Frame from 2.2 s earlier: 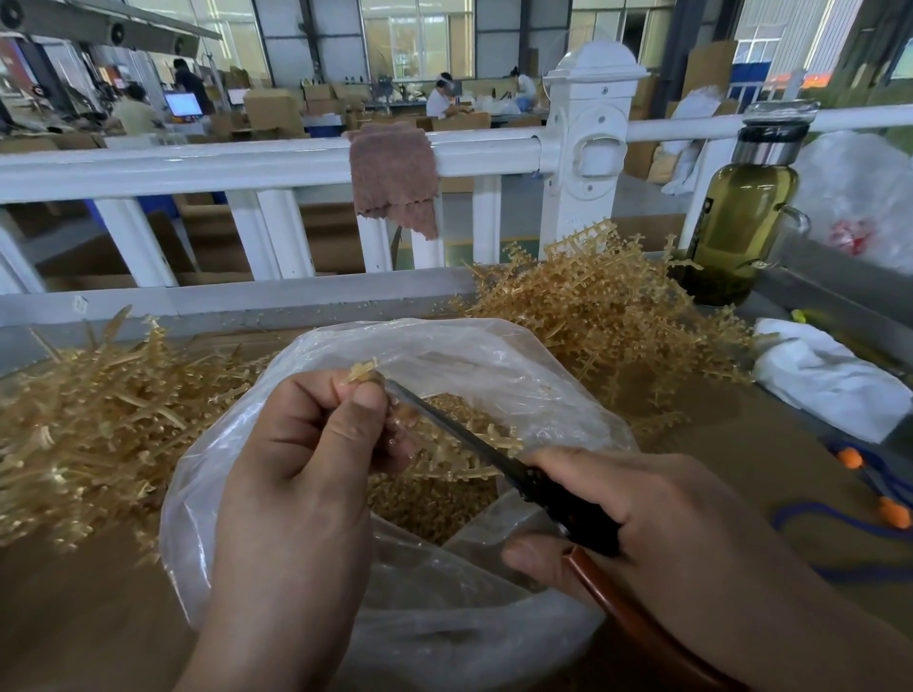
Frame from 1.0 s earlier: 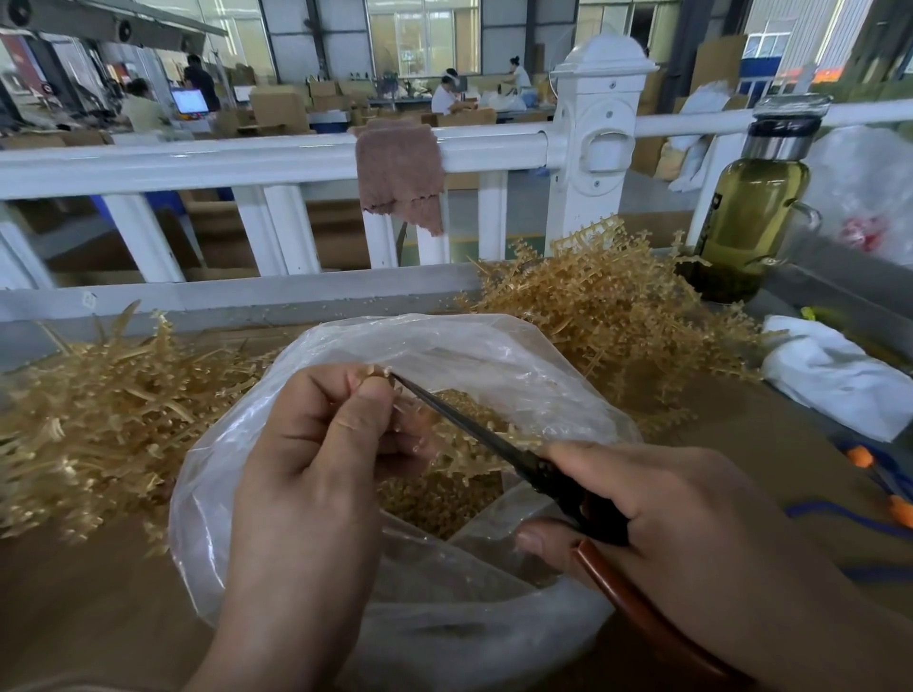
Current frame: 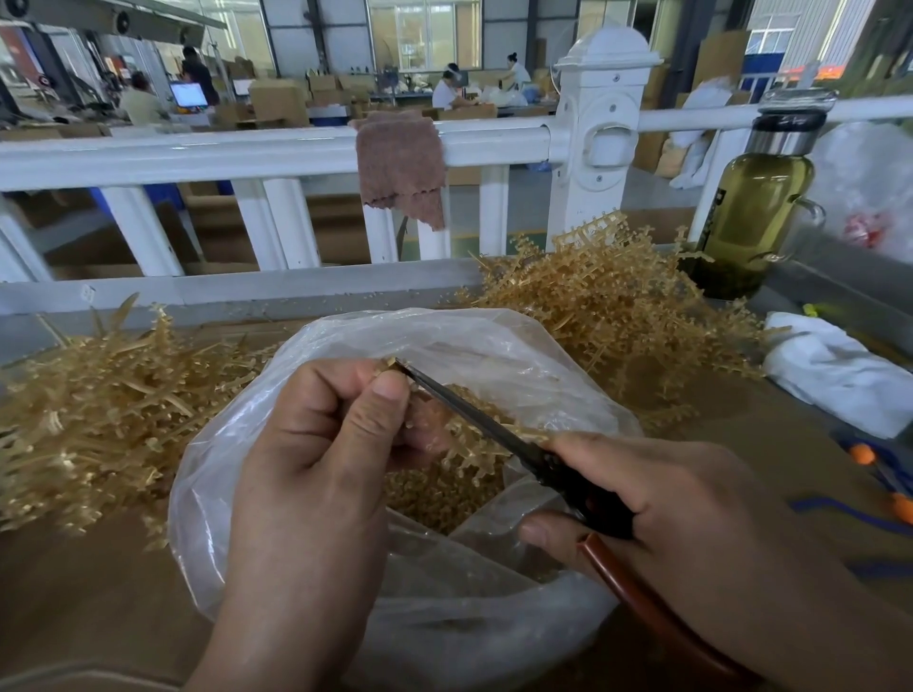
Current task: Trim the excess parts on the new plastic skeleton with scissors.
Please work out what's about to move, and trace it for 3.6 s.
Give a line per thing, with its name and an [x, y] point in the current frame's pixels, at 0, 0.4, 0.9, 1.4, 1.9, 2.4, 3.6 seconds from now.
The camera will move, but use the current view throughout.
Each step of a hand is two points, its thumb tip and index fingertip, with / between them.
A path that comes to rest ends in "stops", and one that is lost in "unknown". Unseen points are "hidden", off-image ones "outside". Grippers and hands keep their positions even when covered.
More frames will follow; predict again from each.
scissors with red-brown handles: [573, 488] [576, 496] [575, 498] [598, 454] [668, 412] [678, 391] [587, 470]
golden plastic branch skeleton: [456, 434] [460, 438] [458, 448] [450, 405] [574, 439] [590, 508] [329, 361]
left hand: [393, 384]/[406, 398] [393, 389]/[407, 400] [393, 387]/[412, 400] [358, 369]/[369, 384] [526, 462]/[531, 445] [626, 601]/[644, 582] [424, 401]/[419, 397]
right hand: [528, 523]/[548, 485] [531, 531]/[567, 509] [529, 534]/[560, 510] [556, 500]/[534, 432] [587, 443]/[609, 367] [512, 463]/[525, 371] [531, 522]/[521, 401]

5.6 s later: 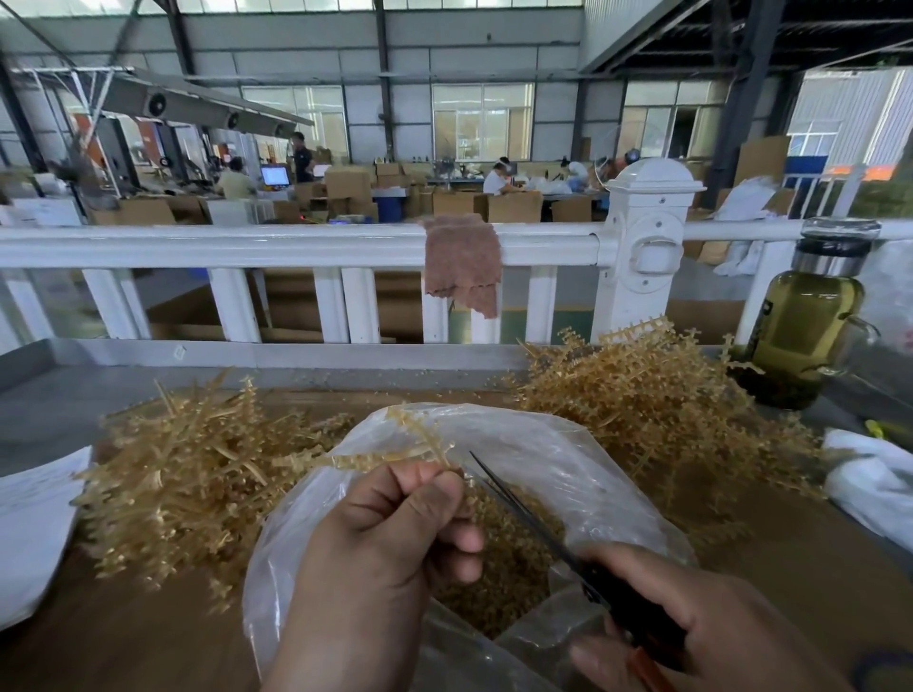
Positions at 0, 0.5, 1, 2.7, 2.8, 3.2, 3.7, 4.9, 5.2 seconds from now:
golden plastic branch skeleton: [388, 452] [383, 452] [378, 451] hidden hidden [357, 445] [361, 444] [389, 462] [383, 462]

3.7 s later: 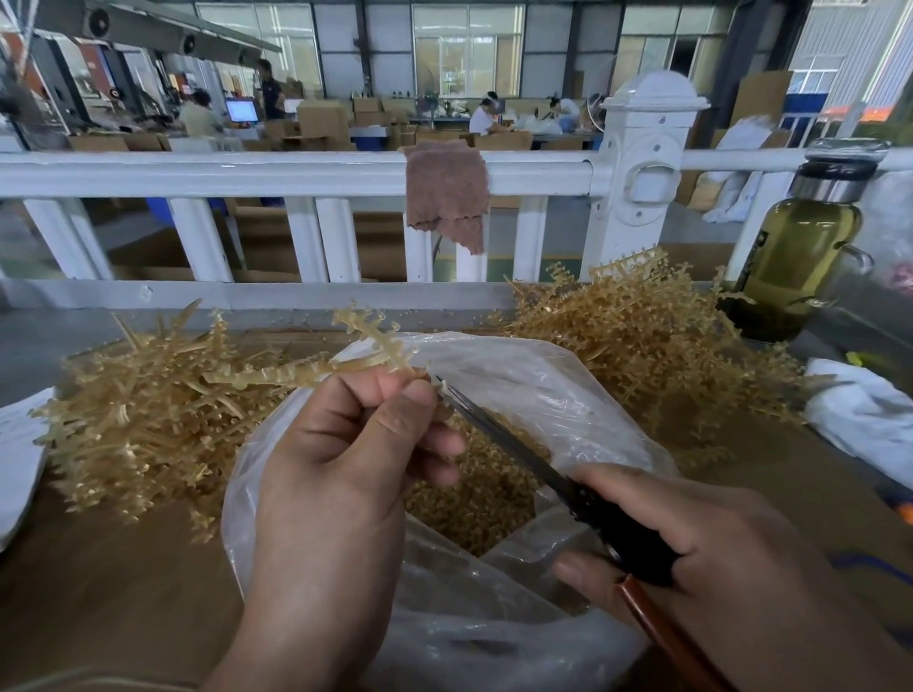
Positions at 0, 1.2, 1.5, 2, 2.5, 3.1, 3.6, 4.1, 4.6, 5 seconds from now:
scissors with red-brown handles: [602, 519] [609, 530] [604, 531] [605, 526] [596, 536] [585, 530] [586, 531] [583, 532] [634, 475] [621, 425]
golden plastic branch skeleton: [340, 364] [372, 384] [366, 384] [377, 376] [373, 376] [374, 379] [378, 381] [376, 383] [456, 417] [467, 415]
left hand: [421, 393]/[426, 406] [445, 397]/[454, 414] [463, 402]/[447, 416] [450, 399]/[459, 414] [440, 402]/[456, 418] [451, 411]/[466, 423] [451, 411]/[461, 430] [467, 398]/[462, 428] [575, 464]/[547, 477] [496, 446]/[528, 424]
right hand: [565, 566]/[534, 467] [568, 577]/[566, 512] [571, 580]/[562, 517] [577, 576]/[547, 484] [553, 581]/[546, 515] [539, 580]/[541, 489] [544, 575]/[543, 493] [533, 568]/[538, 505] [567, 507]/[561, 429] [551, 460]/[549, 396]

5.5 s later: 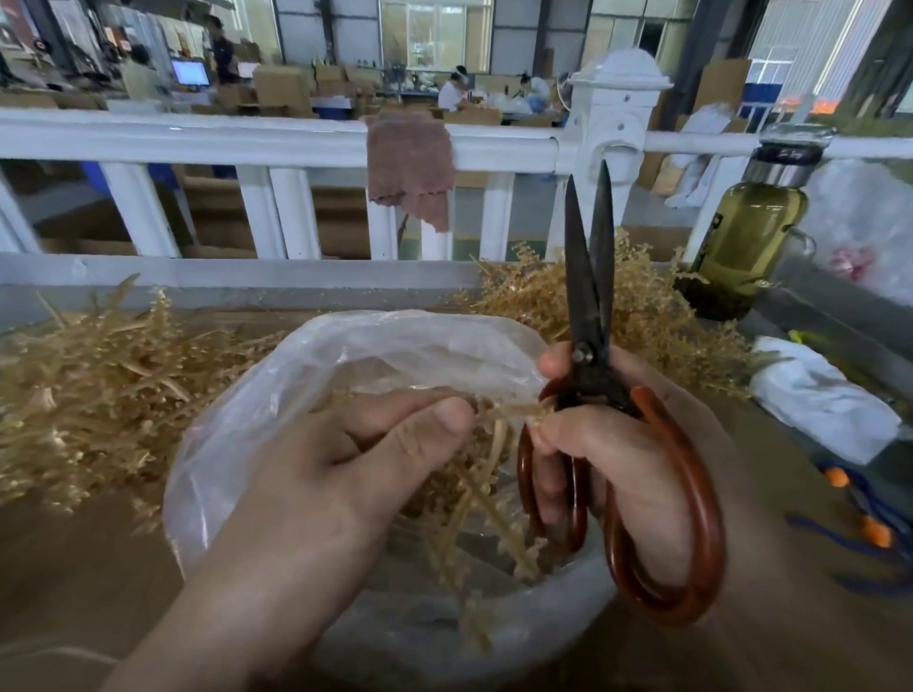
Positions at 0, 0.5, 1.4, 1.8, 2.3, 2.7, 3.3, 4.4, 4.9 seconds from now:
scissors with red-brown handles: [596, 392] [574, 427] [523, 480] [521, 476] [523, 463] [522, 470] [545, 482] stops
golden plastic branch skeleton: [478, 485] [462, 497] [433, 494] [443, 505] [386, 460] [398, 469] [358, 451] [353, 450] [369, 463]
left hand: [470, 423]/[492, 402] [489, 418]/[470, 428] [472, 452]/[472, 422] [469, 424]/[465, 425] [440, 400]/[405, 395] [410, 389]/[410, 397] [357, 355]/[359, 375] [342, 352]/[345, 371] [392, 363]/[377, 376]
right hand: [534, 435]/[529, 365] [524, 458]/[510, 392] [501, 527]/[448, 443] [481, 518]/[448, 430] [471, 518]/[459, 415] [461, 514]/[462, 425] [488, 538]/[486, 460] [497, 523]/[505, 476] [506, 529]/[503, 468]

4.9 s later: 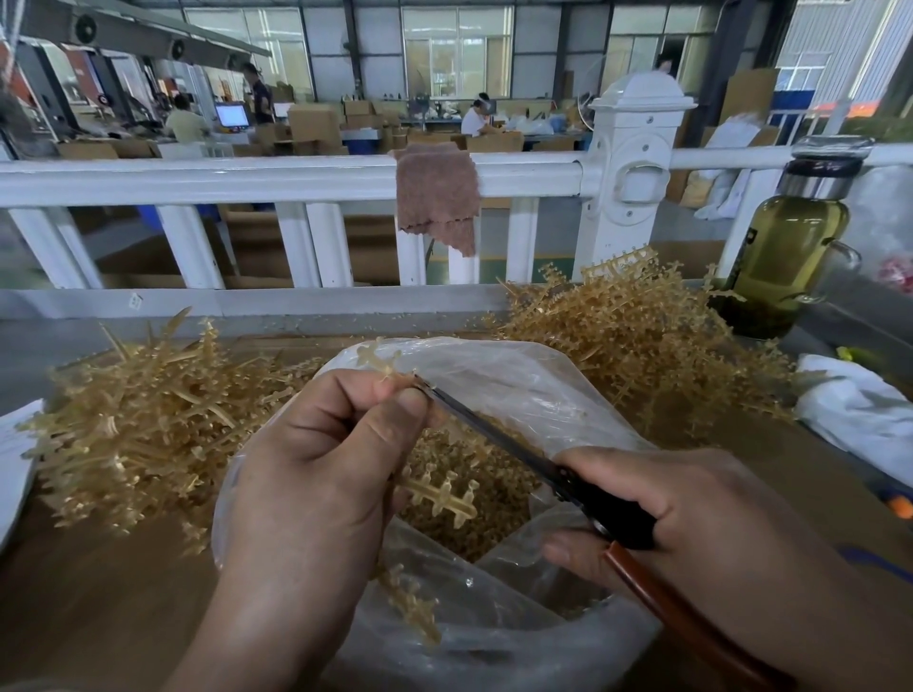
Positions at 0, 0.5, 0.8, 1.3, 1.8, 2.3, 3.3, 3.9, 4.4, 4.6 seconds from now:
scissors with red-brown handles: [591, 504] [589, 505] [583, 509] [584, 504] [585, 506] [586, 506] [597, 499] [595, 503] [595, 511] [594, 525]
golden plastic branch skeleton: [414, 488] [414, 486] [415, 485] [417, 485] [417, 494] [425, 490] [423, 499] [428, 510] [432, 517] [434, 529]
left hand: [434, 391]/[419, 402] [412, 394]/[420, 411] [408, 389]/[418, 412] [419, 393]/[415, 414] [419, 396]/[424, 418] [426, 395]/[425, 418] [459, 404]/[414, 386] [448, 420]/[438, 423] [451, 420]/[443, 435] [444, 433]/[446, 449]
right hand: [550, 556]/[543, 493] [545, 549]/[549, 511] [536, 550]/[573, 540] [539, 550]/[556, 512] [540, 556]/[554, 516] [540, 542]/[601, 538] [555, 542]/[567, 509] [552, 534]/[564, 506] [559, 538]/[605, 539] [552, 550]/[601, 548]

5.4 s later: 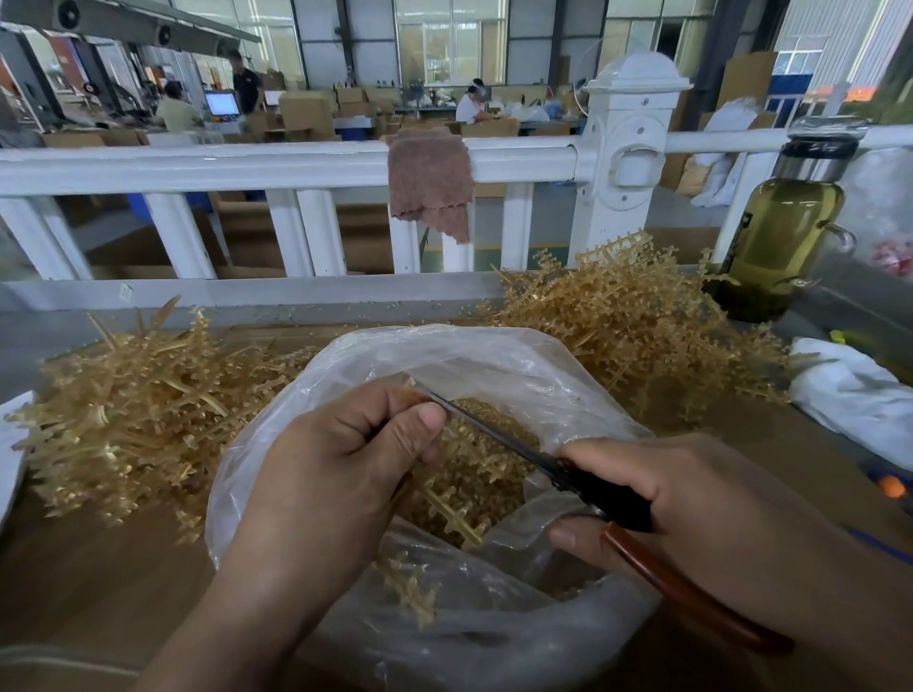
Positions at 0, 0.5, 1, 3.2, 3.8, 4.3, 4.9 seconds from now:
scissors with red-brown handles: [591, 491] [593, 487] [590, 487] [630, 415] [659, 404] [682, 396] [690, 381]
golden plastic branch skeleton: [431, 507] [436, 507] [438, 512] [514, 472] [549, 450] [577, 433] [557, 428]
left hand: [441, 404]/[440, 445] [443, 404]/[442, 451] [453, 414]/[443, 463] [517, 472]/[475, 382] unknown
right hand: [549, 537]/[580, 507] [556, 531]/[567, 498] [547, 529]/[573, 501] [568, 422]/[571, 376] unknown

